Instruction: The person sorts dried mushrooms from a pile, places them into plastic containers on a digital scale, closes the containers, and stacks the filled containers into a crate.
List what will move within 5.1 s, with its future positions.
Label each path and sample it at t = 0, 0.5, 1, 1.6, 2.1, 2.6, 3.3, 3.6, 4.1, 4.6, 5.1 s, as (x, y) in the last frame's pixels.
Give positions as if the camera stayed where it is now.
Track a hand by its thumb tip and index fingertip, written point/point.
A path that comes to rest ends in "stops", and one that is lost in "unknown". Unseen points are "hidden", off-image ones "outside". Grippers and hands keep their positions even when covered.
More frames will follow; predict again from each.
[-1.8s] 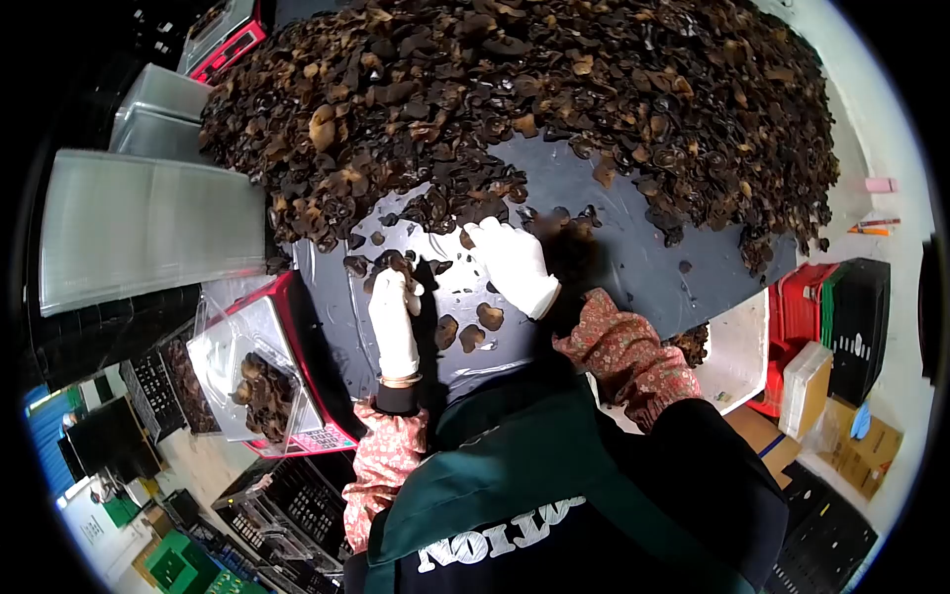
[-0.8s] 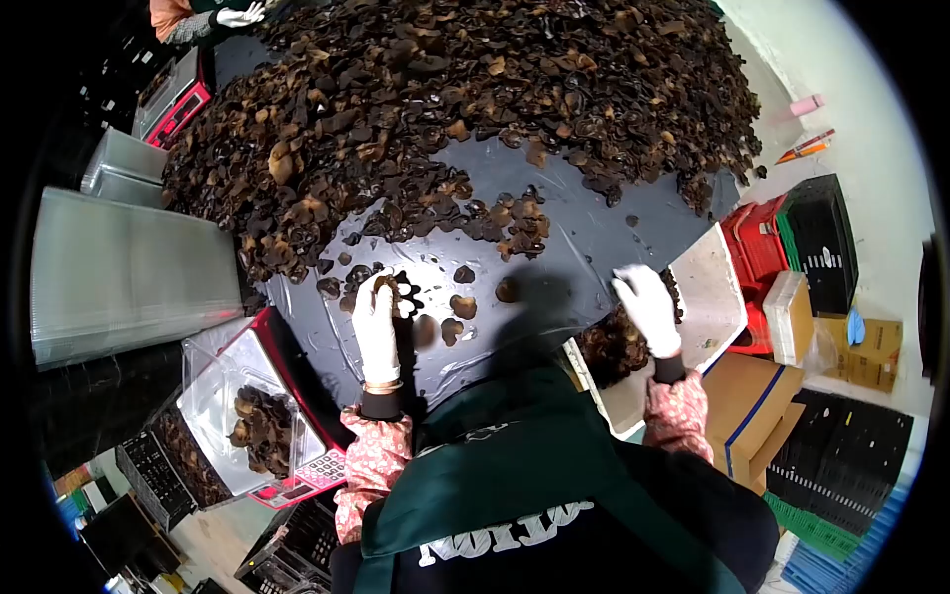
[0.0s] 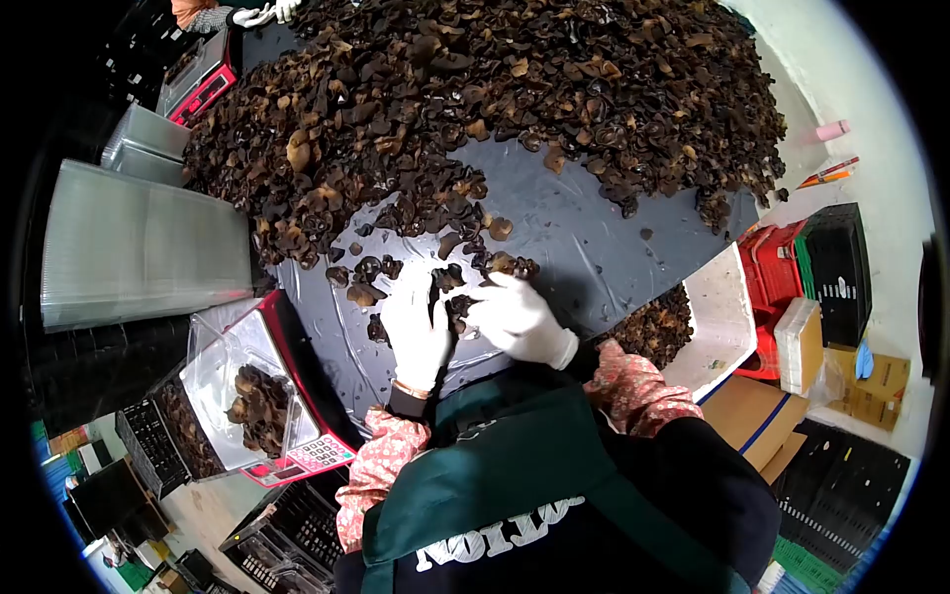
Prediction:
handful of dark mushrooms: hidden hidden hidden hidden hidden hidden hidden hidden (431, 306) (423, 301) (276, 370)
small bunch of dark mushrooms: hidden hidden hidden hidden hidden hidden hidden hidden (389, 328) (385, 321) (236, 453)
left hand: (434, 306)/(426, 281) (463, 305)/(452, 299) (432, 311)/(426, 305) (383, 297)/(380, 291) (436, 281)/(434, 253) (367, 334)/(364, 328) (345, 295)/(322, 280) (363, 288)/(358, 288) (413, 359)/(360, 318) (383, 332)/(376, 326) (236, 452)/(226, 446)
right hand: (484, 320)/(476, 317) (540, 251)/(532, 245) (553, 229)/(549, 213) (420, 271)/(403, 250) (448, 228)/(441, 213) (425, 200)/(425, 192) (500, 177)/(499, 178) (488, 201)/(485, 183) (471, 337)/(433, 281) (420, 299)/(410, 286) (253, 374)/(247, 361)

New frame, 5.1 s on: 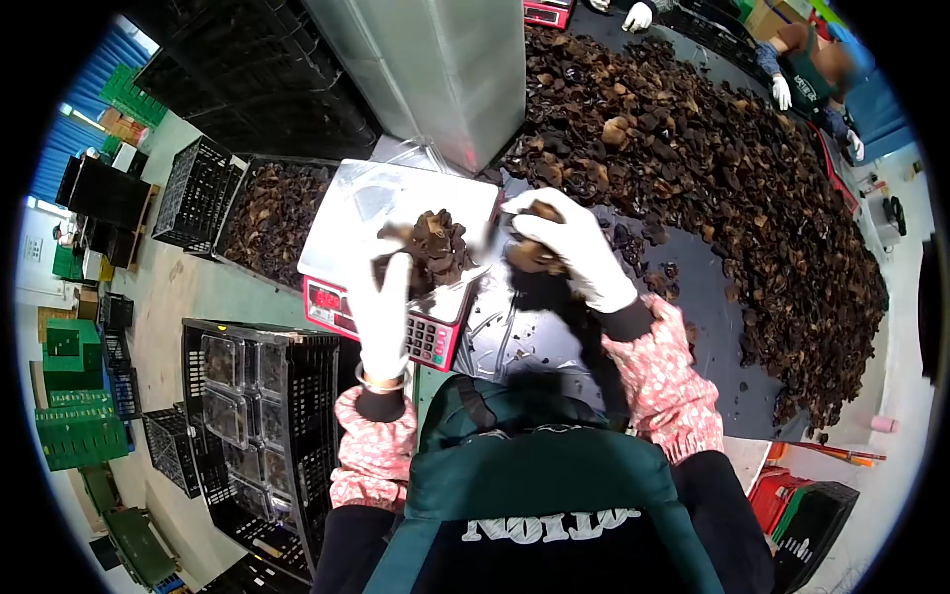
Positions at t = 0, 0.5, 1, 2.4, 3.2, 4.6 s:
handful of dark mushrooms: (536, 242) (419, 239) hidden hidden hidden hidden
left hand: (401, 260)/(393, 245) (396, 269)/(364, 232) (422, 268)/(405, 231) (273, 367)/(280, 358) (398, 269)/(364, 241) (470, 345)/(477, 332)
right hand: (521, 225)/(515, 211) (412, 249)/(393, 225) (450, 173)/(446, 185) (514, 237)/(509, 222) (398, 235)/(397, 223) (552, 312)/(541, 291)

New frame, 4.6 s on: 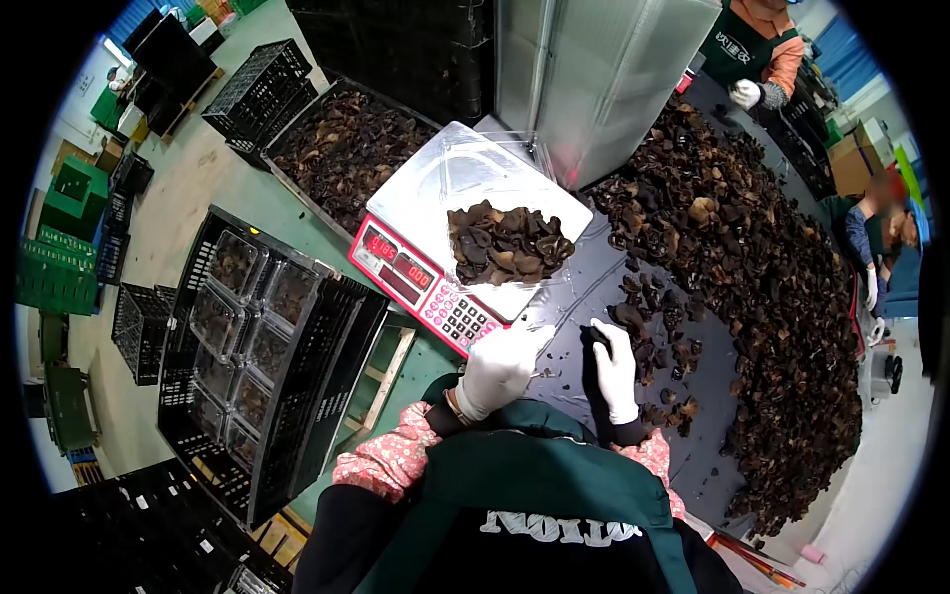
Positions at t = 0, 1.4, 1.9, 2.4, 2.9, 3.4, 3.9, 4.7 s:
clear plastic clamshell container: (505, 223) (505, 223) (505, 223) (496, 234) (498, 238) (506, 247) (508, 245) (187, 392)
left hand: (532, 351)/(543, 341) (514, 329)/(517, 330) (439, 307)/(441, 290) (439, 272)/(441, 249) (443, 272)/(447, 256) (413, 281)/(423, 266) (427, 363)/(437, 347) (175, 404)/(180, 399)
right hand: (597, 346)/(596, 324) (591, 335)/(592, 332) (613, 231)/(606, 225) (585, 161)/(553, 165) (560, 268)/(547, 284) (574, 297)/(552, 296) (575, 198)/(576, 182) (463, 302)/(454, 300)

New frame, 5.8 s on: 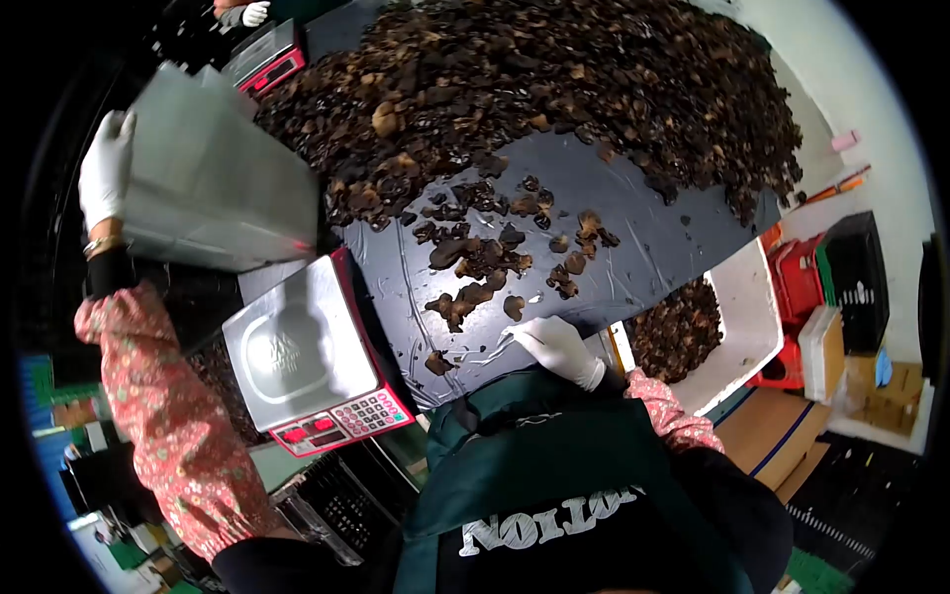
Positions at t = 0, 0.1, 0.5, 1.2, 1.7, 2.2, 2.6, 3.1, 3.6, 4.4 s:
few brown mushroom pieces: (459, 304) (459, 304) (459, 304) (459, 304) (456, 299) (295, 388) (316, 394) hidden hidden hidden
handful of dark mushrooms: (478, 257) (478, 257) (478, 257) (478, 257) (459, 251) (494, 223) (333, 303) (311, 353) stops
left hand: (133, 105)/(124, 110) (133, 112)/(124, 130) unknown
right hand: (519, 338)/(513, 331) (514, 335)/(507, 327) (510, 270)/(504, 256) (482, 231)/(476, 229) (452, 269)/(428, 252) (488, 203)/(474, 197) (294, 293)/(285, 301) (335, 335)/(309, 318) (518, 277)/(507, 234) (518, 255)/(503, 242)

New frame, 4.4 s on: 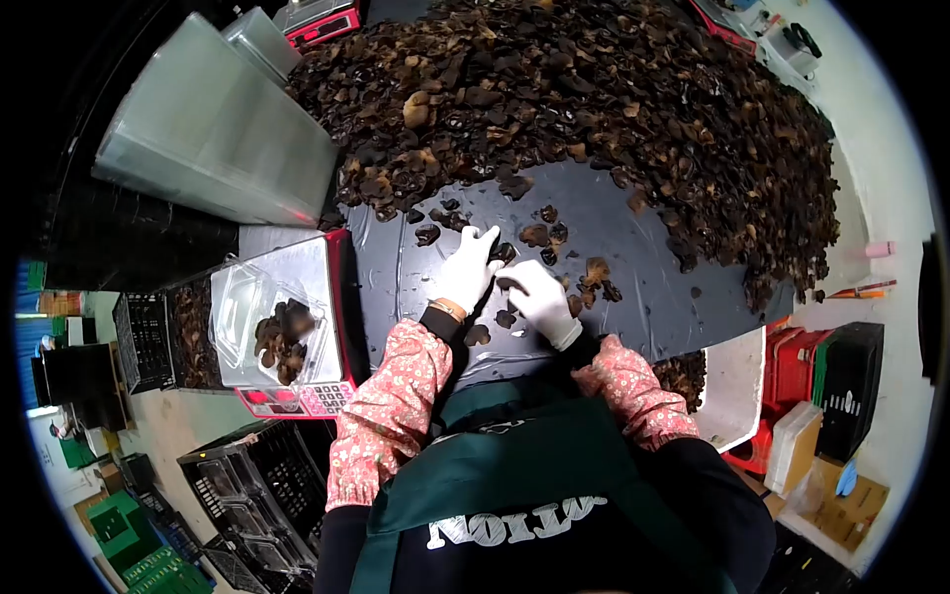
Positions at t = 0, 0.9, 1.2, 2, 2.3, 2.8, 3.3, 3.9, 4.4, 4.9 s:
cluster of dark mushroom pieces: (499, 276) (244, 334) (244, 352) hidden hidden hidden hidden hidden hidden hidden
left hand: (500, 264)/(495, 230) (250, 354)/(232, 345) (267, 375)/(224, 360) (288, 350)/(254, 326) (272, 356)/(242, 335) (487, 348)/(481, 330) (459, 362)/(462, 353) (276, 386)/(251, 373) (288, 382)/(237, 371) (274, 391)/(243, 373)
right hand: (513, 289)/(501, 271) (236, 330)/(229, 311) (254, 360)/(227, 331) (291, 300)/(283, 290) (574, 252)/(561, 247) (543, 334)/(551, 308) (498, 328)/(496, 314) (307, 352)/(290, 338) (306, 363)/(296, 351) (494, 331)/(488, 325)

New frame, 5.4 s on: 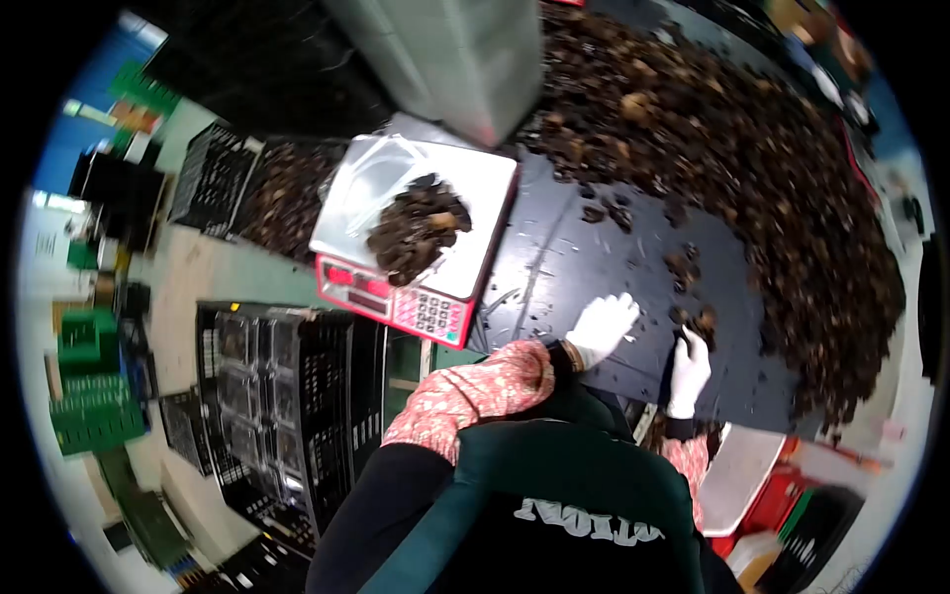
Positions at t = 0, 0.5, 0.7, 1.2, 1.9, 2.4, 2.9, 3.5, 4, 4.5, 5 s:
clear plastic clamshell container: (398, 215) (398, 215) (398, 215) (398, 215) (398, 215) (398, 215) (398, 215) (408, 220) (397, 217) (427, 235) (380, 257)
left hand: (626, 326)/(632, 309) (577, 321)/(578, 306) (481, 304)/(476, 285) (370, 271)/(353, 243) (563, 342)/(579, 332) (499, 323)/(509, 314) (362, 313)/(367, 293) (389, 283)/(370, 262) (378, 285)/(367, 262) (381, 290)/(376, 266) (332, 348)/(318, 322)
right hand: (682, 338)/(685, 328) (613, 303)/(608, 295) (558, 275)/(549, 262) (392, 270)/(371, 235) (671, 308)/(674, 295) (615, 278)/(604, 268) (600, 286)/(597, 271) (579, 244)/(575, 231) (411, 97)/(399, 112) (481, 231)/(493, 251) (450, 274)/(447, 286)

